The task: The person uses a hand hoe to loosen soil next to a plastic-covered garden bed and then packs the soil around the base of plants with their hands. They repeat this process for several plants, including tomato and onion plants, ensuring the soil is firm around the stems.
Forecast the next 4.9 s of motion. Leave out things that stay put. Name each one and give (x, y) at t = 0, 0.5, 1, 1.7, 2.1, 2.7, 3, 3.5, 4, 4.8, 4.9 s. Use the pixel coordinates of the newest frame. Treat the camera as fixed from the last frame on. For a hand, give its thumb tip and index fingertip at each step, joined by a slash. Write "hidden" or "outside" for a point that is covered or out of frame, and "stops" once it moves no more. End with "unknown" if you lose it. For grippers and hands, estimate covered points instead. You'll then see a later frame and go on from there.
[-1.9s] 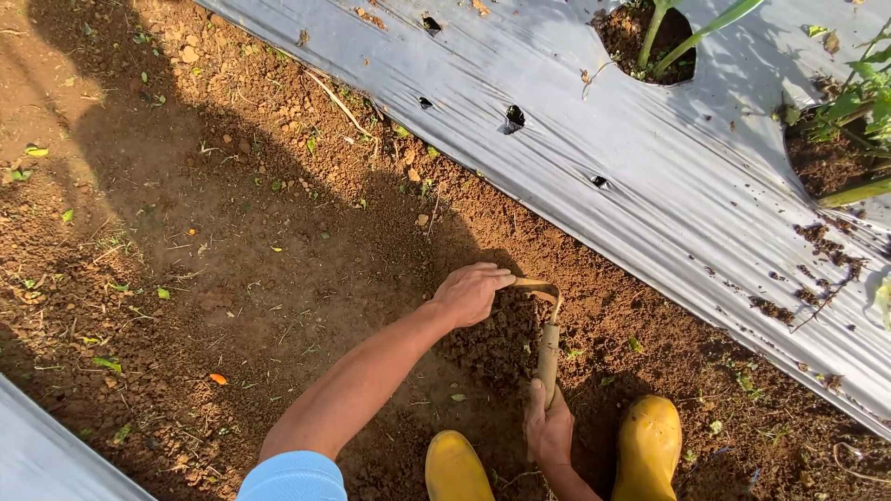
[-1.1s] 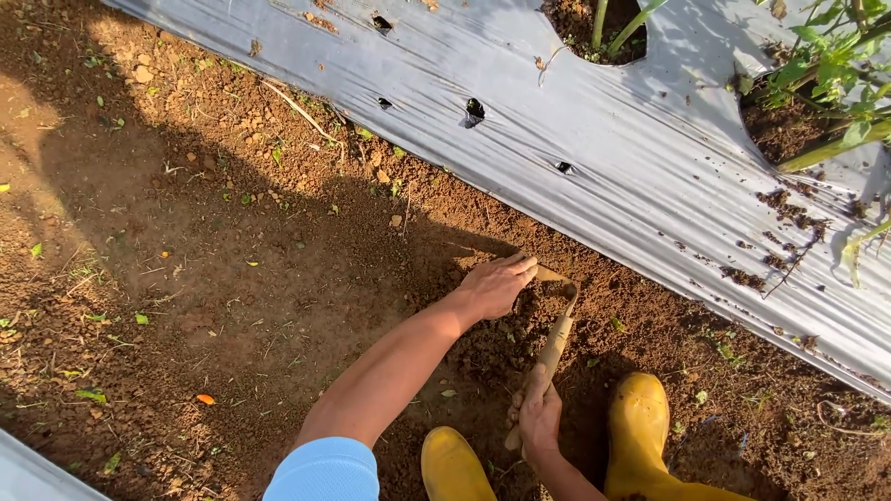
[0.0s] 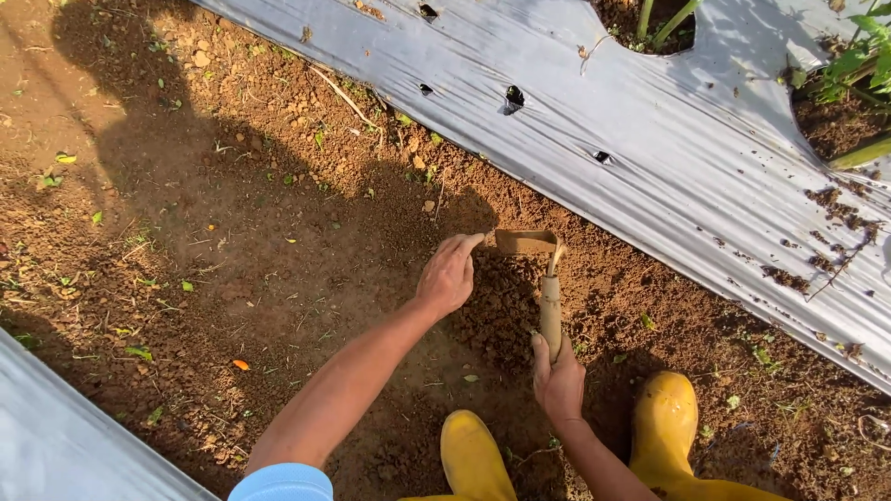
hand hoe with wooden handle: (550, 296) (413, 322) (418, 310) stops
handful of brown soil: hidden hidden hidden hidden (522, 277) (514, 271) (507, 281) (508, 283) (520, 275) (588, 172) (603, 146)
left hand: (468, 261)/(481, 237) (444, 258)/(449, 238) (470, 276)/(462, 258) (485, 262)/(481, 244) (492, 268)/(478, 249) (496, 254)/(497, 240) (491, 264)/(495, 254) (499, 266)/(492, 256) (512, 265)/(500, 257) (570, 157)/(568, 164) (587, 133)/(587, 135)
right hand: (535, 342)/(542, 360) (424, 345)/(423, 349) (469, 360)/(461, 339) (519, 308)/(537, 268) (509, 326)/(553, 286) (494, 298)/(501, 246) (501, 306)/(500, 260) (511, 308)/(500, 265) (522, 298)/(507, 263) (557, 199)/(584, 160) (570, 171)/(601, 136)

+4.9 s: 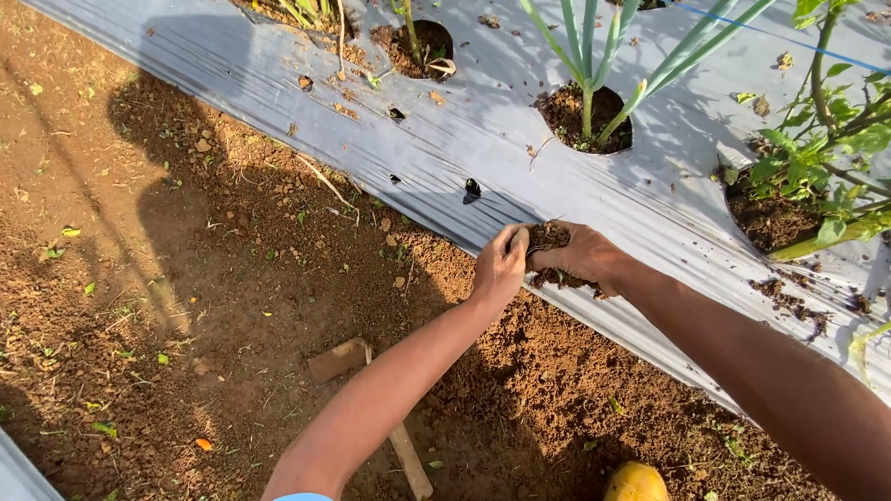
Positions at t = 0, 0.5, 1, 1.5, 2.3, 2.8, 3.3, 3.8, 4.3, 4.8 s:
handful of brown soil: (546, 241) (568, 112) (577, 121) (585, 132) (583, 127) (590, 134) (585, 128) (583, 111) stops
left hand: (523, 233)/(528, 231) (561, 109)/(542, 102) (569, 127)/(572, 87) (584, 146)/(570, 106) (565, 151)/(542, 110) (565, 143)/(566, 104) (571, 151)/(574, 124) (571, 165)/(576, 148) (569, 170)/(574, 157) (565, 175)/(571, 158)
right hand: (512, 266)/(548, 228) (565, 140)/(587, 94) (581, 161)/(584, 118) (606, 153)/(625, 129) (624, 119)/(651, 106) (623, 109)/(619, 93) (620, 126)/(625, 124) (594, 139)/(591, 128) (597, 137)/(593, 123) (592, 155)/(604, 144)

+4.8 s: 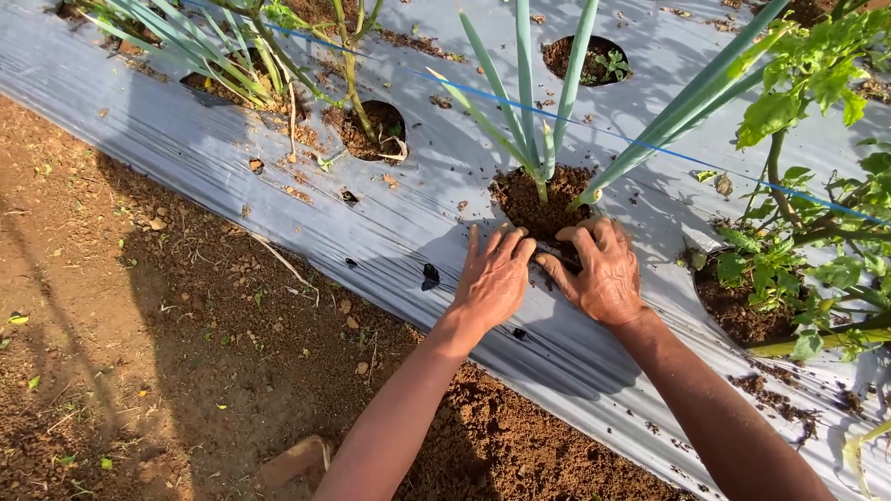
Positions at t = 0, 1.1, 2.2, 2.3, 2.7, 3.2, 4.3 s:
left hand: (522, 270)/(528, 249) (480, 376)/(485, 351) (333, 494)/(317, 460) (338, 494)/(321, 457) outside/(362, 469) (401, 500)/(375, 466) (395, 452)/(373, 420)
right hand: (545, 255)/(558, 243) (482, 348)/(486, 347) outside outside outside (425, 480)/(399, 441) (382, 426)/(373, 401)

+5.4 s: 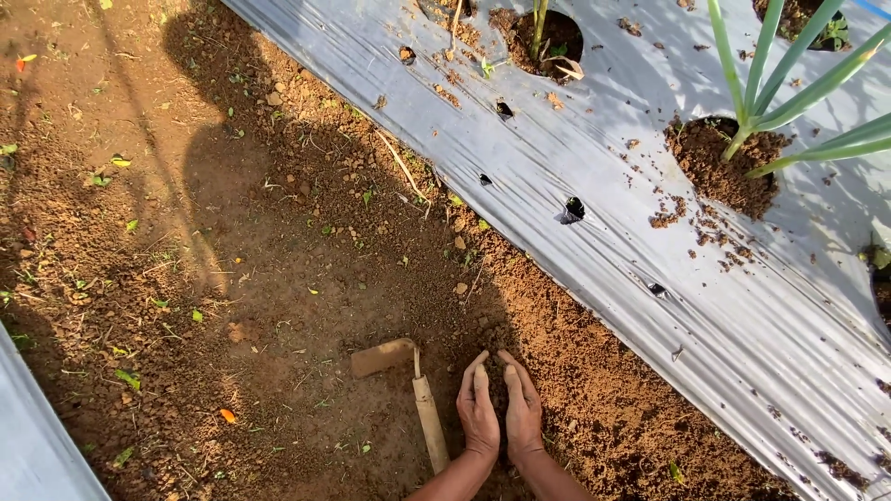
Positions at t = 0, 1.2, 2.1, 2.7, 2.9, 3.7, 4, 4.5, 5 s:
handful of brown soil: (497, 384) (423, 278) (533, 120) (545, 43) (537, 42) (540, 57) (542, 48) stops
left hand: (479, 369)/(486, 353) (355, 263)/(365, 241) (519, 54)/(517, 53) outside/(487, 10) outside/(490, 0) (526, 54)/(518, 29) (526, 51)/(528, 24) (543, 67)/(542, 46) (494, 150)/(481, 123)
right hand: (508, 368)/(496, 353) (476, 262)/(463, 247) (570, 109)/(550, 101) outside (557, 33)/(563, 1) (568, 28)/(573, 16) (565, 6)/outside (562, 41)/(560, 31) (473, 108)/(470, 108)

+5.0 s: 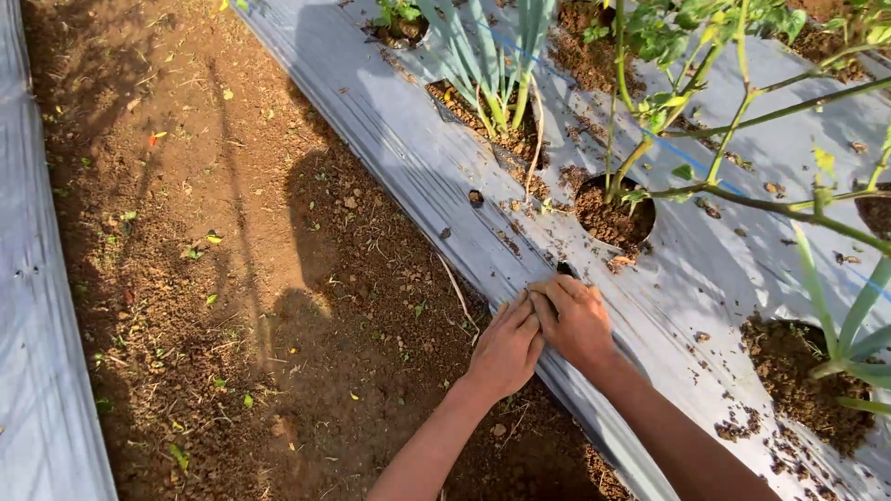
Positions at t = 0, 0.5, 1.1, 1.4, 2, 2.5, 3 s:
hand hoe with wooden handle: outside outside outside outside (481, 500) (505, 361) (514, 364)
left hand: (548, 329)/(539, 297) (402, 477)/(409, 448) outside outside/(387, 500) outside/(414, 500) (488, 435)/(476, 394) (514, 441)/(504, 405)
right hand: (531, 293)/(528, 290) (430, 477)/(442, 479) outside outside outside (501, 447)/(516, 454) (524, 437)/(540, 414)

